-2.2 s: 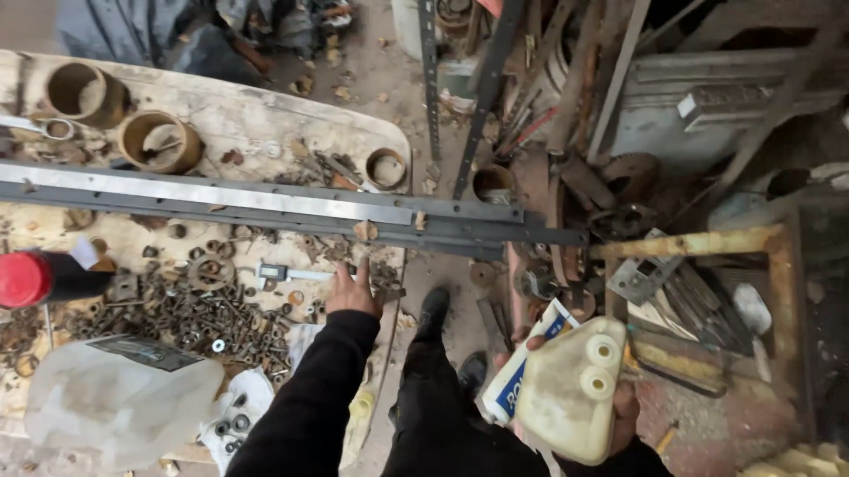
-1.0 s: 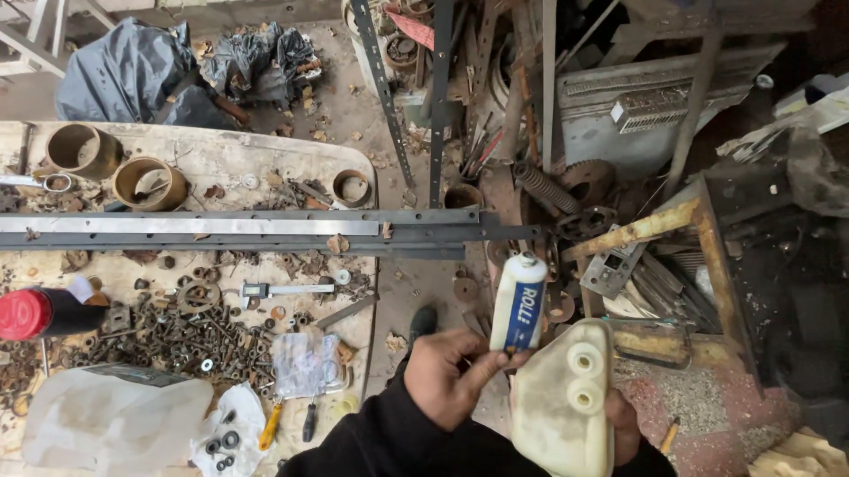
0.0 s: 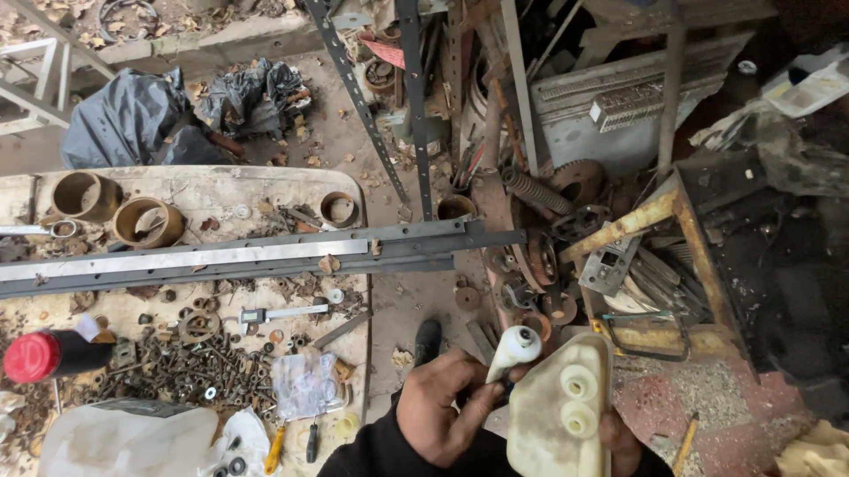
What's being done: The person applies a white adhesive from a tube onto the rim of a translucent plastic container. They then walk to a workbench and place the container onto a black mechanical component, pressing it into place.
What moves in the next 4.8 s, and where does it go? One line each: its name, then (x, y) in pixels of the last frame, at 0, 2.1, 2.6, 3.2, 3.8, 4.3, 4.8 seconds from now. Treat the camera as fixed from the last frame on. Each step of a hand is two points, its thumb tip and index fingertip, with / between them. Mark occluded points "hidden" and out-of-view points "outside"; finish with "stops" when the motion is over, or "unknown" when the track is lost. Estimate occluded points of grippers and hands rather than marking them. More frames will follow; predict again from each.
white and blue adhesive tube: (512, 355) (497, 404) (496, 404) (508, 363) (527, 361) (520, 364) (512, 367)
left hand: (494, 393)/(484, 390) (490, 428)/(499, 385) (482, 425)/(492, 384) (453, 435)/(472, 389) (471, 475)/(510, 403) (462, 458)/(501, 402) (464, 459)/(499, 395)

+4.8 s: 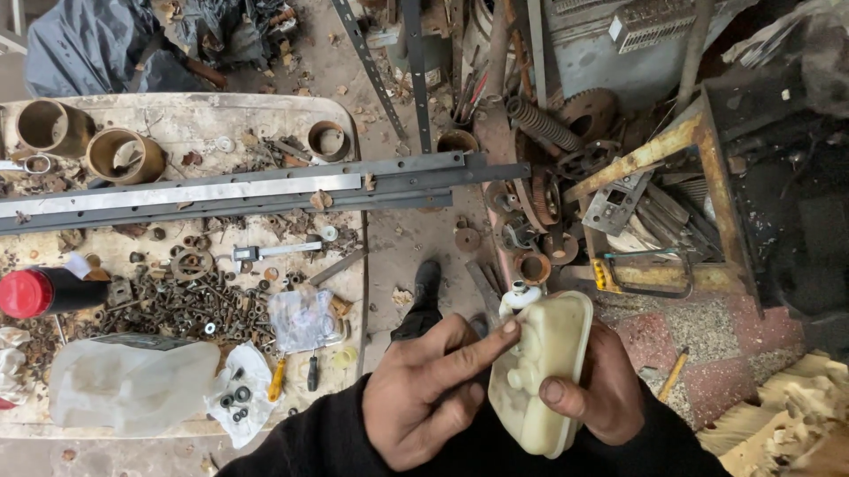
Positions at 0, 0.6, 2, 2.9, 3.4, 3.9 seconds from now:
translucent yellowish plastic reservoir: (543, 371) (541, 372) (542, 371) (546, 362) (582, 391) (587, 412)
white and blue adhesive tube: (520, 301) (518, 303) (519, 302) (511, 301) (529, 326) (536, 342)
left hand: (467, 393)/(507, 328) (463, 390)/(516, 336) (468, 391)/(508, 333) (477, 374)/(518, 317) (507, 350)/(499, 277) (513, 366)/(497, 287)
right hand: (548, 389)/(530, 318) (546, 385)/(525, 320) (549, 385)/(527, 325) (576, 362)/(538, 305) outside/(535, 412) (546, 457)/(542, 390)

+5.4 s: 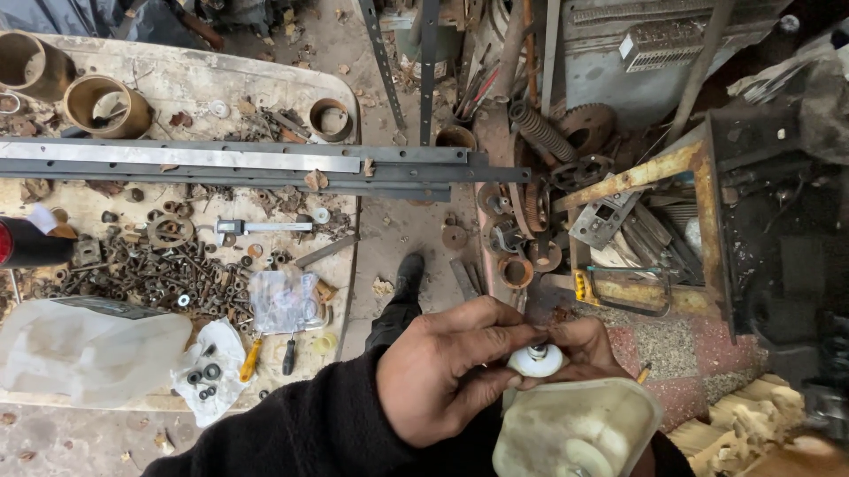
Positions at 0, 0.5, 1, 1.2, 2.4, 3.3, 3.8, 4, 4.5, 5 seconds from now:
translucent yellowish plastic reservoir: hidden hidden hidden (586, 387) (578, 377) (565, 362) (573, 365) (580, 363) (605, 362) (598, 364)
white and blue adhesive tube: (535, 360) (533, 361) (547, 322) (551, 310) (568, 305) (540, 304) (558, 300) (569, 299) (612, 299) (602, 300)
left hand: (505, 382)/(536, 337) (510, 384)/(535, 339) (492, 384)/(516, 332) (505, 421)/(546, 368) (493, 446)/(561, 393) (496, 368)/(578, 366) (499, 379)/(563, 336) (505, 388)/(555, 339) (501, 430)/(543, 371) (511, 422)/(573, 356)

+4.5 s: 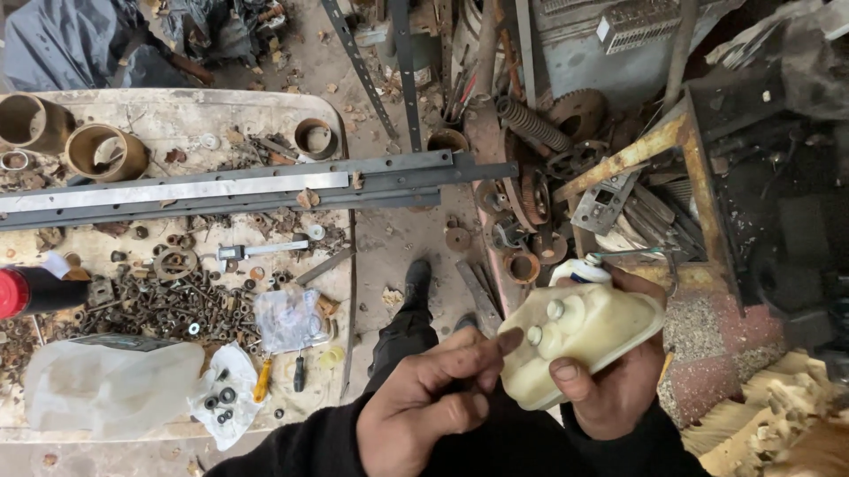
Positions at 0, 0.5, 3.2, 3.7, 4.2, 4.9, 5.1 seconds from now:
translucent yellowish plastic reservoir: (578, 338) (572, 341) (589, 421) (583, 406) (572, 381) (551, 378) (549, 373)
white and blue adhesive tube: (580, 274) (570, 277) (535, 361) (510, 354) (533, 308) (536, 300) (532, 299)
left hand: (478, 415)/(518, 353) (485, 406)/(533, 333) (482, 383)/(510, 325) (484, 382)/(518, 327) (445, 370)/(477, 323) (466, 402)/(516, 350) (467, 425)/(523, 341)
right hand: (556, 365)/(604, 278) (557, 363)/(592, 279) (590, 444)/(590, 370) unknown

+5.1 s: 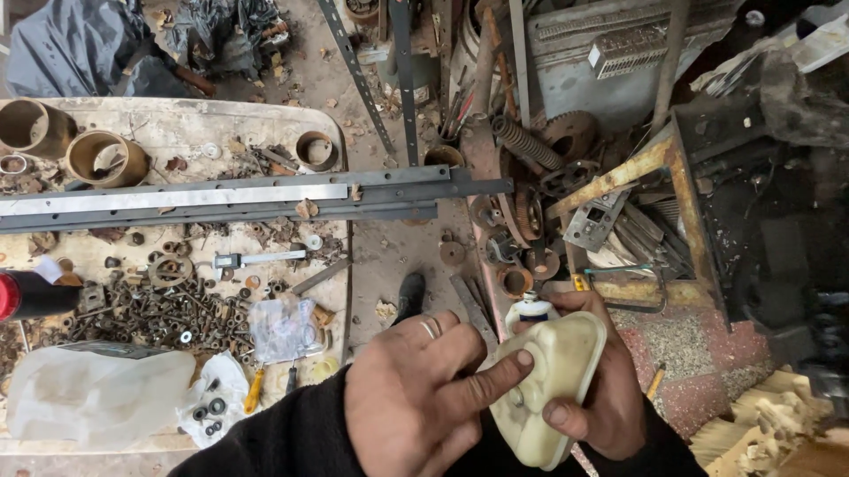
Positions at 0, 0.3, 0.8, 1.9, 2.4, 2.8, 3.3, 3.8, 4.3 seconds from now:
translucent yellowish plastic reservoir: (547, 386) (549, 380) (546, 387) (550, 378) (548, 375) (546, 383) (548, 379) (548, 362) (571, 345)
white and blue adhesive tube: (531, 314) (526, 312) (524, 315) (529, 310) (524, 312) (527, 313) (534, 311) (552, 296) (634, 305)
left hand: (469, 435)/(524, 353) (456, 437)/(515, 367) (461, 378)/(525, 338) (477, 400)/(526, 338) (465, 401)/(532, 350) (469, 390)/(514, 350) (469, 381)/(500, 362) (459, 384)/(503, 355) (452, 398)/(508, 359)
right hand: (549, 410)/(550, 299) (555, 396)/(551, 302) (555, 410)/(540, 298) (559, 398)/(546, 301) (558, 388)/(546, 300) (552, 404)/(542, 301) (552, 401)/(552, 300) (524, 390)/(553, 301) (526, 359)/(615, 298)

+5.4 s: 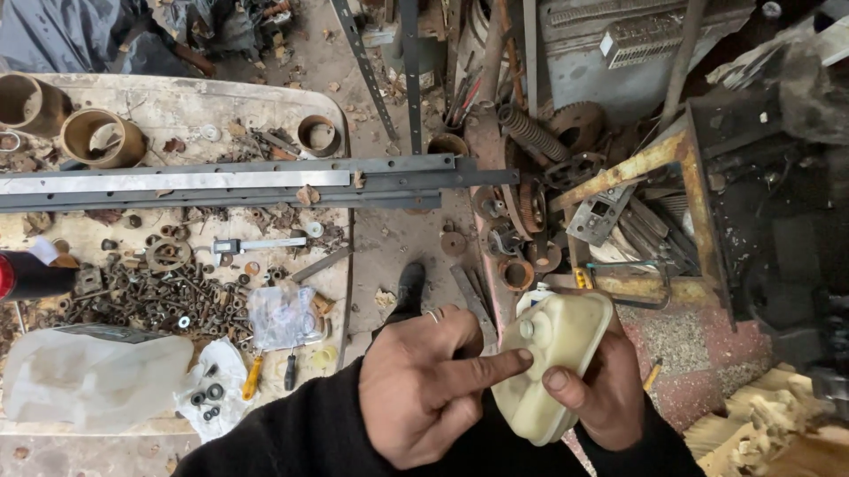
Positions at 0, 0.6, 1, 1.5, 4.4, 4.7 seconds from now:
translucent yellowish plastic reservoir: (552, 362) (551, 371) (552, 366) (556, 360) hidden (422, 226)
white and blue adhesive tube: (536, 298) (533, 306) (524, 316) (529, 302) (358, 189) (365, 204)
left hand: (470, 403)/(523, 356) (454, 392)/(503, 352) (461, 406)/(505, 370) (466, 393)/(529, 359) (359, 181)/(352, 159) (355, 182)/(346, 161)
right hand: (553, 375)/(557, 298) (557, 388)/(556, 301) (560, 379)/(549, 309) (570, 366)/(546, 310) unknown

